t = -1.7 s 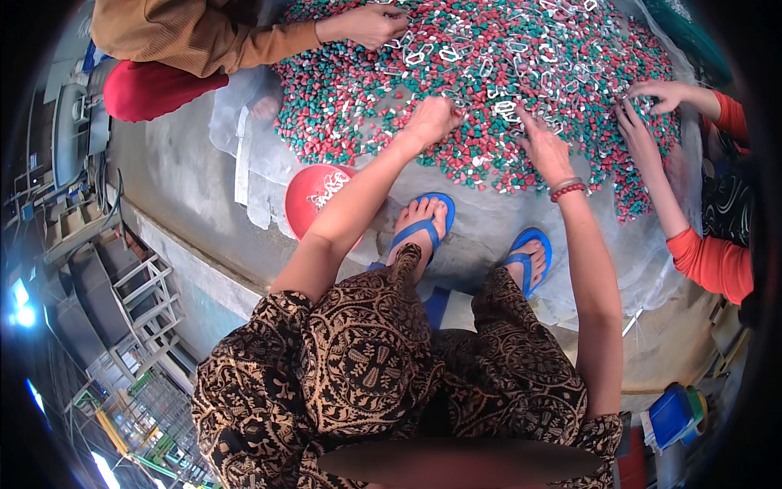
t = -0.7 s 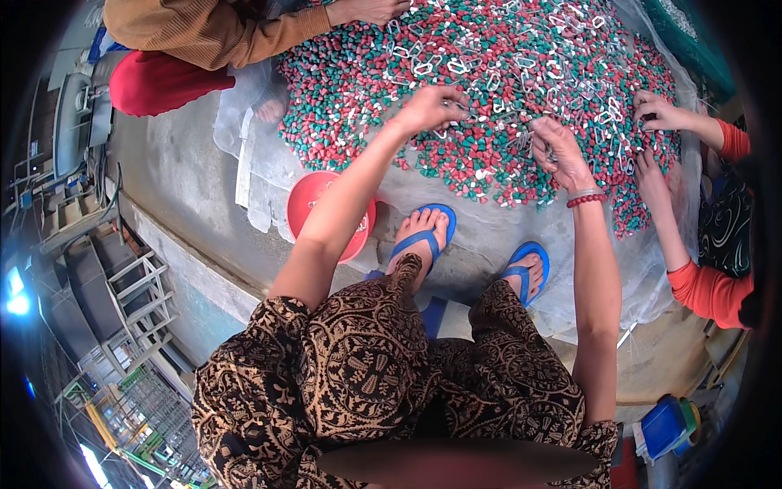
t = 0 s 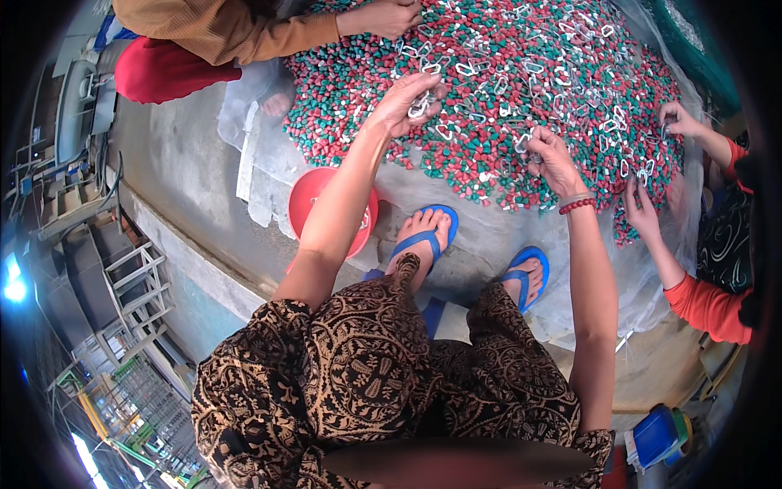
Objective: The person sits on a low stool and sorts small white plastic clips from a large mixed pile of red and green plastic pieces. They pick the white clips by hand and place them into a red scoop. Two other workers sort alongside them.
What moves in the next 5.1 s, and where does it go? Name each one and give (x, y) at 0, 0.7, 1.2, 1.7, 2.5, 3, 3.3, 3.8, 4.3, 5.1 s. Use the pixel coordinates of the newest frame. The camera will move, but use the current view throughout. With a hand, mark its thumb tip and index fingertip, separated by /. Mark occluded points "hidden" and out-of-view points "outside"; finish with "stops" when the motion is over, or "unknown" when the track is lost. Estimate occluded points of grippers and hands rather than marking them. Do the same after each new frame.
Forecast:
bunch of white plastic clips: (419, 106) hidden hidden (463, 120) (445, 158) (339, 212) hidden hidden hidden hidden
bunch of white plastic clips: (527, 147) (538, 162) (534, 157) (543, 164) hidden hidden hidden hidden hidden hidden
left hand: (442, 82)/(437, 91) (440, 136)/(443, 128) (467, 116)/(451, 110) (471, 117)/(456, 121) (439, 131)/(459, 133) (356, 162)/(353, 157) (458, 187)/(469, 184) (461, 165)/(454, 151) (472, 126)/(475, 120) (473, 100)/(467, 111)
right hand: (524, 140)/(535, 146) (543, 147)/(531, 135) (536, 141)/(528, 131) (534, 150)/(523, 134) (523, 136)/(511, 125) (505, 174)/(509, 160) (540, 155)/(548, 161) (516, 169)/(523, 151) (541, 167)/(540, 165) (575, 162)/(558, 165)

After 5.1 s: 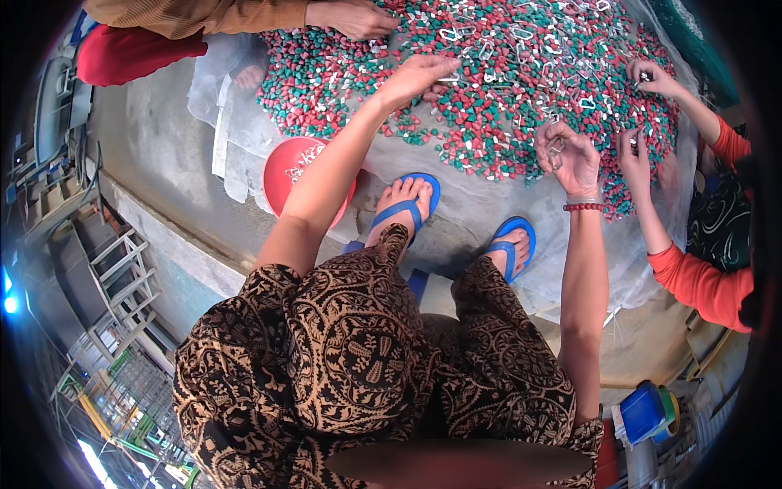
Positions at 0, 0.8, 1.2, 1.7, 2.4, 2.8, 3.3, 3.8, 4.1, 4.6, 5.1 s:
bunch of white plastic clips: (445, 78) (448, 74) (463, 76) hidden hidden (444, 59) (453, 72) (461, 84) (466, 84) (476, 85) (487, 85)
bunch of white plastic clips: (555, 150) hidden hidden (563, 142) (559, 122) (556, 110) (545, 120) (537, 129) hidden hidden hidden
left hand: (456, 64)/(449, 76) (470, 81)/(450, 74) (488, 62)/(492, 68) (475, 73)/(469, 76) (469, 109)/(474, 97) (457, 66)/(451, 71) (472, 41)/(453, 41) (476, 93)/(470, 88) (472, 144)/(464, 132) (470, 116)/(467, 100) (507, 101)/(497, 95)
right hand: (565, 132)/(547, 134) (528, 129)/(528, 131) (528, 136)/(526, 134) (561, 126)/(553, 122) (510, 137)/(519, 137) (560, 90)/(549, 98) (532, 87)/(551, 78) (522, 131)/(530, 118) (533, 122)/(551, 98) (509, 133)/(511, 122) (535, 115)/(537, 122)

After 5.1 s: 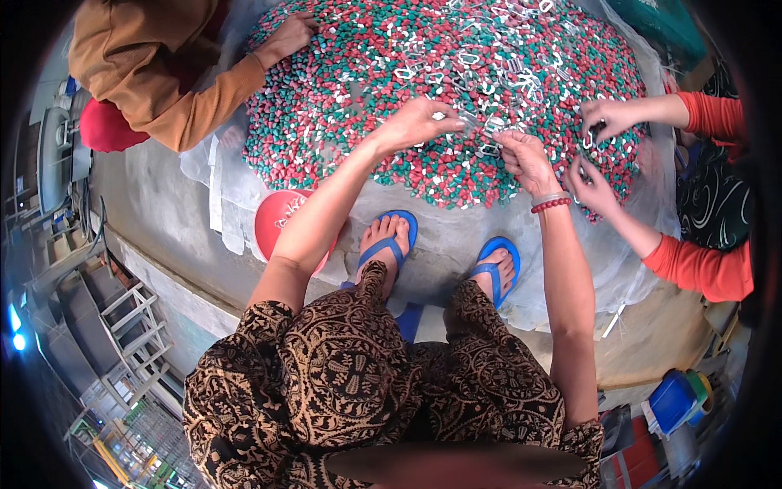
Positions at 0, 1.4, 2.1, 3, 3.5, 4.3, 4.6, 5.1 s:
bunch of white plastic clips: (442, 116) hidden (398, 108) (421, 101) (414, 106) (401, 117) (407, 110) (417, 99)
left hand: (462, 127)/(454, 123) (422, 133)/(408, 124) (407, 87)/(414, 93) (438, 104)/(436, 102) (438, 131)/(433, 125) (413, 103)/(418, 101) (463, 114)/(466, 106) (439, 106)/(431, 107)
right hand: (495, 134)/(498, 141) (514, 159)/(520, 139) (537, 123)/(539, 145) (531, 136)/(530, 138) (487, 145)/(495, 140) (486, 140)/(495, 145) (540, 120)/(534, 129) (494, 159)/(500, 157)

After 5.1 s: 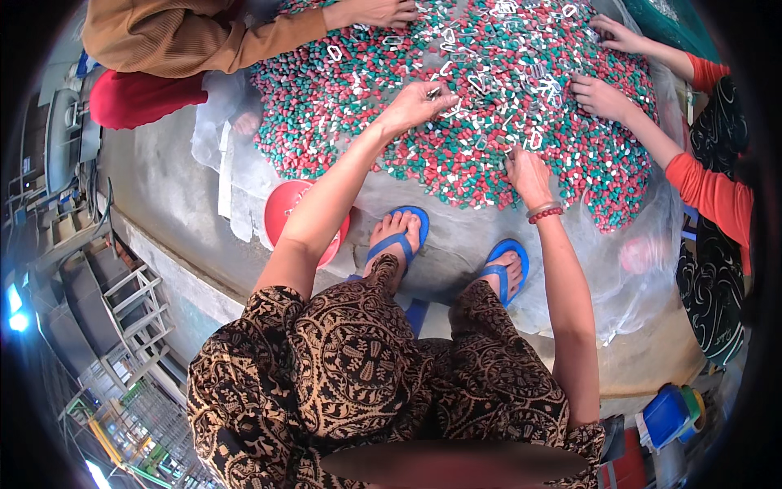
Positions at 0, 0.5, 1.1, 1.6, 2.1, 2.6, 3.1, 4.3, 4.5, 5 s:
bunch of white plastic clips: (436, 95) (454, 134) hidden hidden (479, 168) (291, 197) (302, 223) hidden hidden hidden
bunch of white plastic clips: (553, 153) (548, 152) (532, 132) (539, 148) (481, 153) hidden hidden hidden hidden hidden
left hand: (458, 104)/(450, 105) (477, 106)/(483, 119) (479, 144)/(467, 132) (472, 140)/(463, 129) (470, 135)/(492, 144) (295, 172)/(311, 162) (304, 182)/(305, 167) (477, 145)/(492, 143) (483, 137)/(492, 139) (456, 177)/(489, 159)
right hand: (509, 161)/(516, 158) (545, 125)/(544, 136) (520, 133)/(524, 129) (535, 125)/(530, 128) (480, 158)/(475, 137) (546, 166)/(537, 141) (525, 152)/(551, 131) (500, 167)/(504, 150) (511, 173)/(517, 155) (510, 184)/(536, 168)

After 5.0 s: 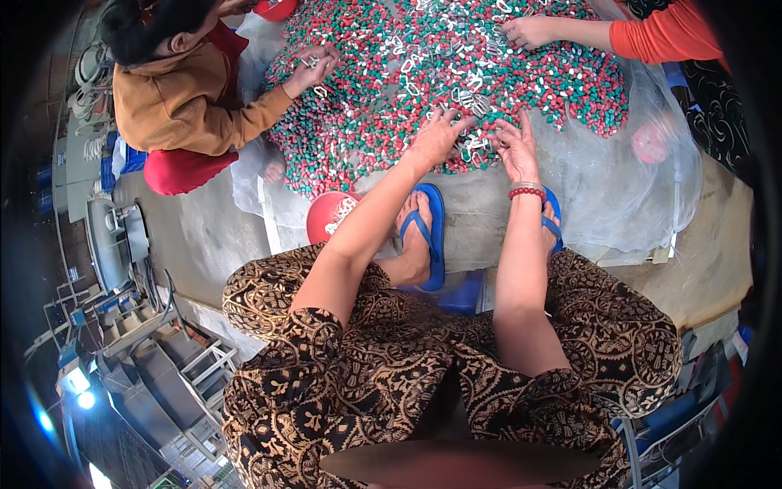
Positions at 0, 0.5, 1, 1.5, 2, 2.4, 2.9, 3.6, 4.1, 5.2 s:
left hand: (455, 147)/(473, 120) (442, 118)/(440, 117) (443, 126)/(445, 135) (443, 126)/(445, 134) (468, 145)/(460, 149) (456, 135)/(445, 139) (431, 104)/(427, 115) (437, 116)/(414, 122) (459, 103)/(449, 104) (423, 105)/(422, 104)
right hand: (497, 130)/(518, 111) (498, 127)/(495, 119) (484, 144)/(493, 132) (489, 142)/(493, 144) (501, 137)/(498, 133) (491, 135)/(490, 129) (514, 121)/(507, 121) (517, 124)/(493, 100) (518, 116)/(481, 106) (457, 127)/(458, 122)

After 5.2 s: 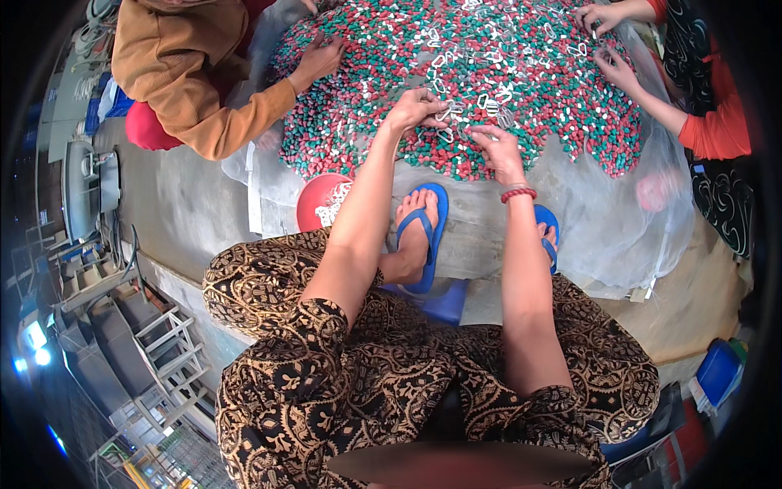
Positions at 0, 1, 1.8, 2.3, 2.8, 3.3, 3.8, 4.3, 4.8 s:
bunch of white plastic clips: hidden (528, 152) (509, 152) (535, 171) (521, 156) (497, 136) (338, 209) hidden hidden
left hand: (445, 105)/(443, 104) (453, 97)/(452, 96) (510, 102)/(507, 93) (463, 94)/(462, 88) (481, 102)/(480, 96) (482, 125)/(480, 103) (347, 158)/(356, 132) (449, 104)/(446, 89) (455, 87)/(448, 86)
right hand: (474, 135)/(474, 130) (549, 137)/(529, 122) (528, 133)/(505, 120) (541, 152)/(536, 135) (532, 148)/(528, 135) (508, 108)/(491, 100) (333, 184)/(331, 183) (516, 138)/(530, 112) (482, 126)/(485, 116)

